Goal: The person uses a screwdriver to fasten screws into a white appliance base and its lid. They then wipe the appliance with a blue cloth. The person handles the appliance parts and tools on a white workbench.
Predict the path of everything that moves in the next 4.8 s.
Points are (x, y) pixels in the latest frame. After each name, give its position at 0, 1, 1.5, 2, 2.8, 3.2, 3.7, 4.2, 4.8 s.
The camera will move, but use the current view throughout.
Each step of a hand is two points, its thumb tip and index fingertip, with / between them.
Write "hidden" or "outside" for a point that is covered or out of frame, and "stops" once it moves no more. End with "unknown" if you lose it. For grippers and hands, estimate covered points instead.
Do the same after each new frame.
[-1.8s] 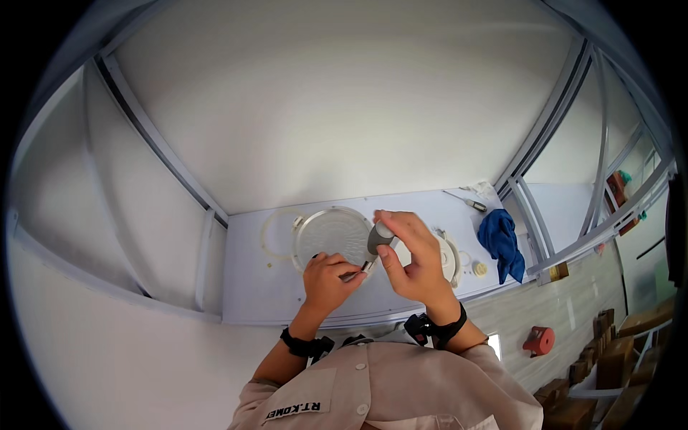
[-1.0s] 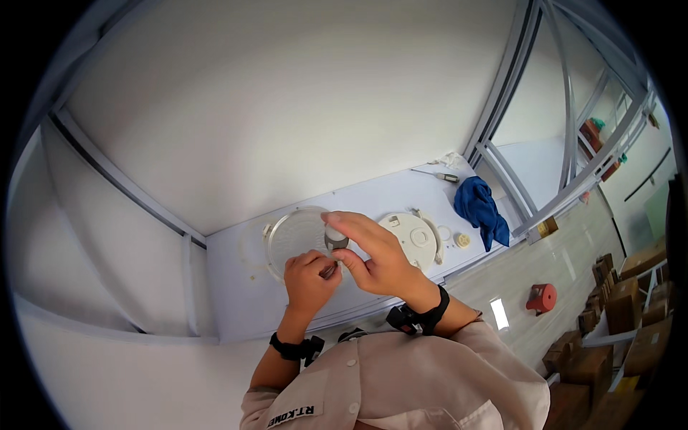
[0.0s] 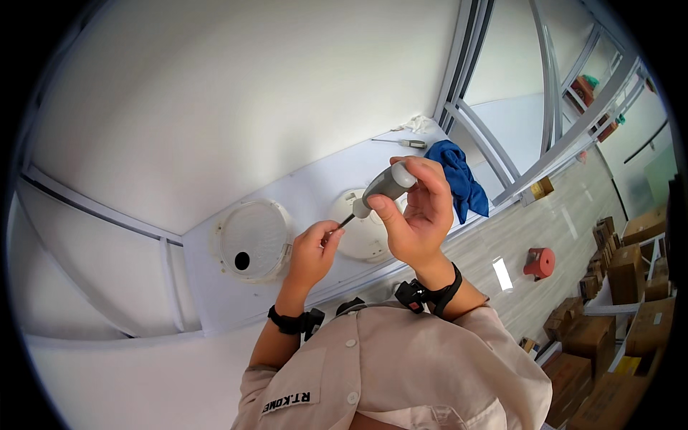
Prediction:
gray-handled screwdriver: (376, 195) (448, 154) (436, 156) (387, 175) (334, 214) (309, 237) (285, 251) (297, 251) (283, 255)
left hand: (340, 231)/(336, 226) (364, 232)/(361, 229) (360, 228)/(356, 222) (330, 225)/(329, 219) (299, 246)/(290, 232) (287, 281)/(285, 267) (289, 273)/(279, 266) (294, 264)/(290, 262) (294, 265)/(288, 264)
right hand: (369, 201)/(405, 162) (439, 161)/(454, 128) (430, 162)/(444, 122) (388, 182)/(398, 137) (336, 221)/(353, 174) (319, 242)/(346, 190) (288, 260)/(304, 210) (299, 262)/(311, 216) (282, 267)/(291, 221)

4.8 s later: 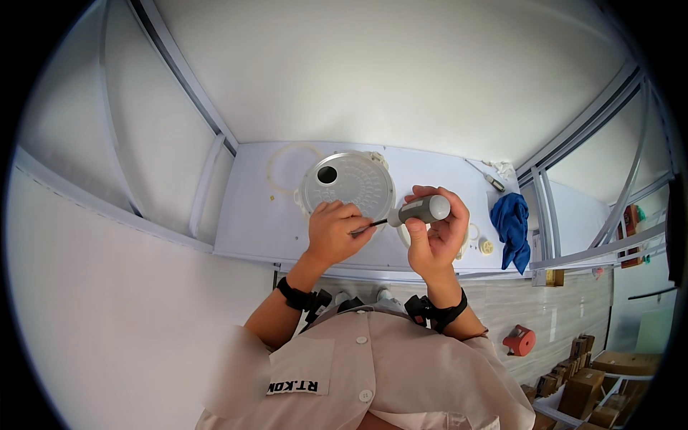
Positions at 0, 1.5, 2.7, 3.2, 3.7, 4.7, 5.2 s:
gray-handled screwdriver: (411, 213) (396, 203) (395, 204) (395, 202) (398, 198) (395, 196) (388, 197)
right hand: (402, 223)/(437, 188) (375, 204)/(416, 173) (390, 213)/(412, 177) (392, 200)/(412, 176) (408, 197)/(411, 173) (390, 195)/(406, 165) (387, 200)/(395, 162)

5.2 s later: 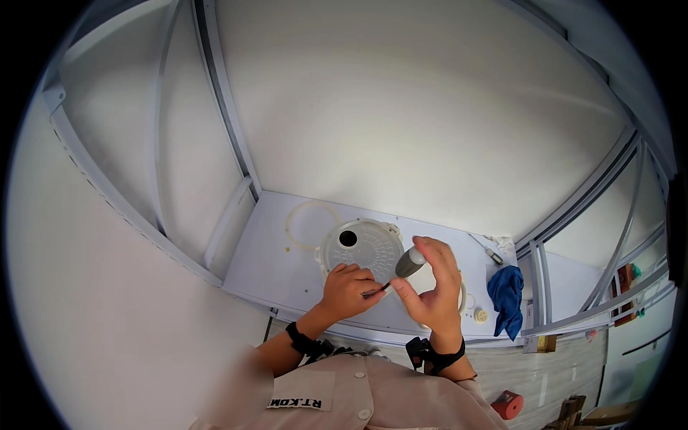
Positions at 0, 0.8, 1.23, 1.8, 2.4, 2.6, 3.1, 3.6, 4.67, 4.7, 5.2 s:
gray-handled screwdriver: (405, 268) (405, 266) (410, 265) (408, 267) (412, 266) (412, 265) (418, 263) (484, 270) (528, 268) (527, 268) (503, 284)
left hand: (381, 292)/(378, 290) (378, 292)/(376, 291) (379, 290)/(377, 288) (380, 289)/(374, 288) (379, 290)/(376, 287) (381, 291)/(376, 286) (382, 288)/(377, 284) (421, 288)/(417, 283) (430, 303)/(427, 301) (426, 305)/(423, 302) (415, 306)/(413, 302)
right hand: (404, 270)/(415, 240) (401, 271)/(414, 244) (409, 272)/(417, 242) (405, 270)/(416, 237) (409, 271)/(423, 240) (405, 272)/(424, 236) (405, 272)/(435, 234) (479, 273)/(520, 248) (531, 265)/(551, 250) (530, 265)/(550, 249) (496, 286)/(515, 261)

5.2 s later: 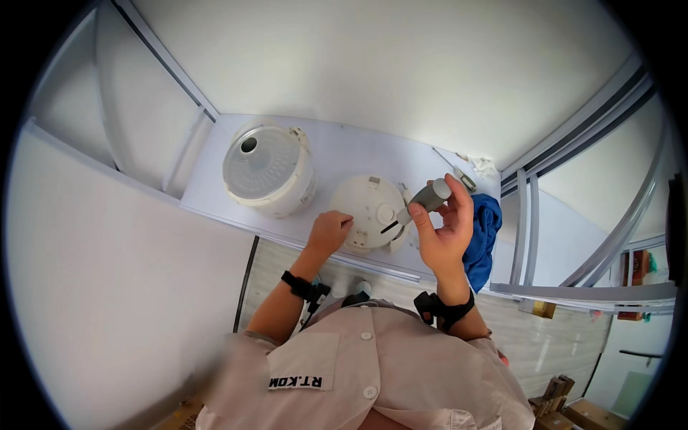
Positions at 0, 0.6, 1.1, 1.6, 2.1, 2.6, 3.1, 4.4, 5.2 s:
gray-handled screwdriver: (420, 205) (430, 206) (422, 201) (384, 189) (351, 174) (310, 167) (279, 168) (257, 169) (260, 164)
left hand: (351, 224)/(350, 219) (360, 216)/(362, 215) (354, 212)/(357, 203) (306, 186)/(294, 172) (301, 188)/(289, 188) (280, 201)/(266, 198) (274, 199)/(264, 193) (279, 200)/(275, 196) (279, 201)/(275, 196)
right hand: (410, 206)/(442, 175) (421, 207)/(453, 177) (412, 203)/(448, 171) (374, 191)/(403, 156) (343, 178)/(372, 142) (305, 172)/(337, 130) (274, 178)/(301, 136) (254, 176)/(275, 134) (257, 168)/(285, 115)

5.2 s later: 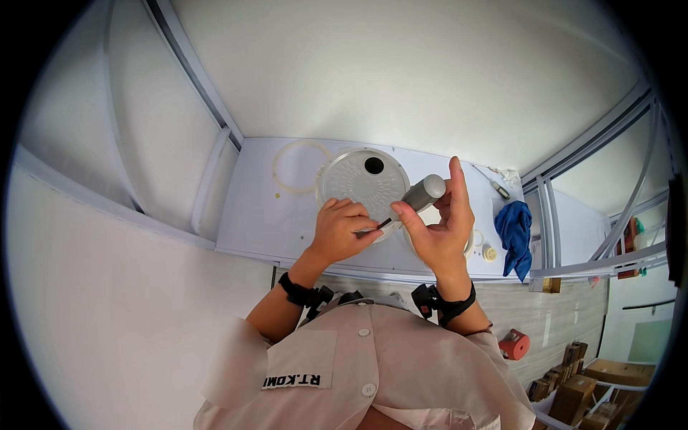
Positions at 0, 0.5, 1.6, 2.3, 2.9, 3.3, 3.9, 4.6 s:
right hand: (395, 205)/(449, 155) (402, 207)/(422, 173) (393, 205)/(412, 177) (408, 204)/(417, 172) (404, 207)/(412, 171) (411, 204)/(418, 174) (405, 208)/(409, 175) (405, 207)/(414, 178)

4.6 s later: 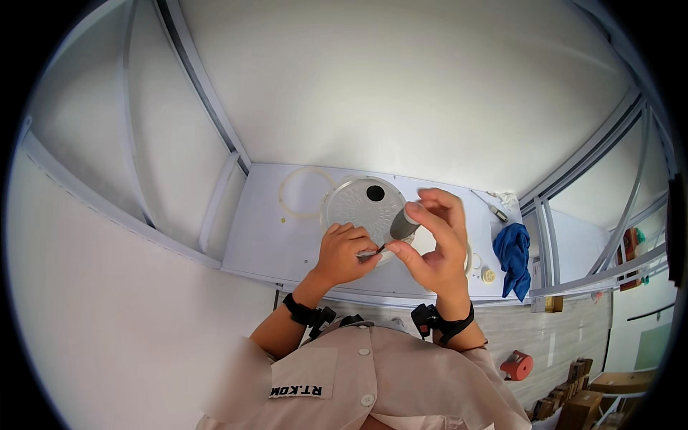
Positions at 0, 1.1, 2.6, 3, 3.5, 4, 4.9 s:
gray-handled screwdriver: (401, 227) (401, 231) (392, 223) (393, 223) (426, 223) (509, 225) (537, 233)
left hand: (376, 255)/(372, 254) (376, 256)/(373, 252) (379, 254)/(371, 252) (378, 255)/(370, 250) (372, 246)/(366, 242) (424, 245)/(423, 238) (420, 262)/(416, 259)
right hand: (402, 231)/(410, 205) (396, 234)/(421, 198) (390, 237)/(419, 189) (394, 237)/(407, 195) (419, 237)/(462, 198) (503, 234)/(541, 204) (536, 239)/(557, 213)

